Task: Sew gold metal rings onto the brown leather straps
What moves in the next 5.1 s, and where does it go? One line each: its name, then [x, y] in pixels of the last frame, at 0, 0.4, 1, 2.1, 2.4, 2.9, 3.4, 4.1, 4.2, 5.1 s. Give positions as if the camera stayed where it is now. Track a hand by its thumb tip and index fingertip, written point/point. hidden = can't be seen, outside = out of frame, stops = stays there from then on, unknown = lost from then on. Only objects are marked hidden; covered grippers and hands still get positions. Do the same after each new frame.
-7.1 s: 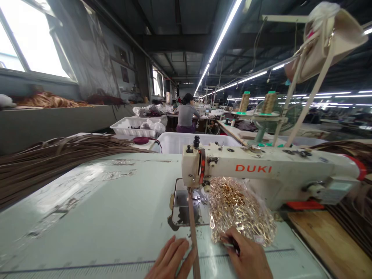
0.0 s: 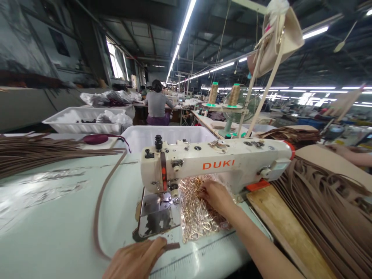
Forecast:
brown leather strap: hidden [110, 208] [107, 221] [101, 226] [103, 219] [121, 186] [134, 183] [159, 204] stops
gold metal ring clasp: [201, 191] [197, 207] [169, 239] [162, 271] [159, 264] [162, 214] [161, 222] hidden hidden [160, 213]
small dark thread snips: hidden [209, 212] [182, 262] outside [179, 267] hidden hidden hidden hidden hidden
right hand: [203, 191]/[204, 192] [195, 208]/[196, 215] [179, 251]/[170, 246] outside [158, 268]/[168, 275] [169, 218]/[159, 222] [172, 217]/[165, 226] [171, 213]/[165, 212] [172, 213]/[165, 212] [175, 200]/[175, 202]

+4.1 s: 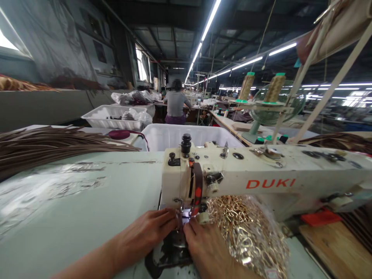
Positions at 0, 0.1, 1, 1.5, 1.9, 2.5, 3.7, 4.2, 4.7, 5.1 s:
brown leather strap: [180, 220] [180, 220] [180, 217] [181, 217] [178, 215] [162, 176] hidden [140, 186] [140, 187] [144, 191]
gold metal ring clasp: hidden hidden [180, 234] [179, 231] [177, 227] hidden hidden [184, 213] [184, 214] hidden
left hand: [175, 229]/[183, 222] [175, 227]/[182, 221] [173, 224]/[183, 218] [176, 224]/[183, 219] [176, 211]/[182, 212] [175, 213]/[177, 212] unknown
right hand: [193, 234]/[186, 232] [194, 234]/[186, 232] [199, 217]/[199, 221] [194, 215]/[195, 216] [180, 234]/[186, 218] [180, 242]/[184, 232] unknown

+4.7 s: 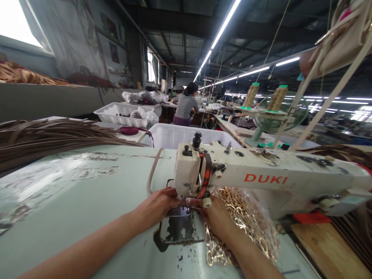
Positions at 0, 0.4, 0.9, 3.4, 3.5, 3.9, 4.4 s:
brown leather strap: [151, 175] [154, 179] [146, 187] [158, 196] [155, 194] [153, 195] [154, 187]
left hand: [183, 204]/[189, 208] [179, 203]/[185, 209] [177, 213]/[184, 217] [186, 245]/[187, 208] [184, 253]/[187, 215] [181, 217]/[178, 214] [177, 206]/[178, 211]

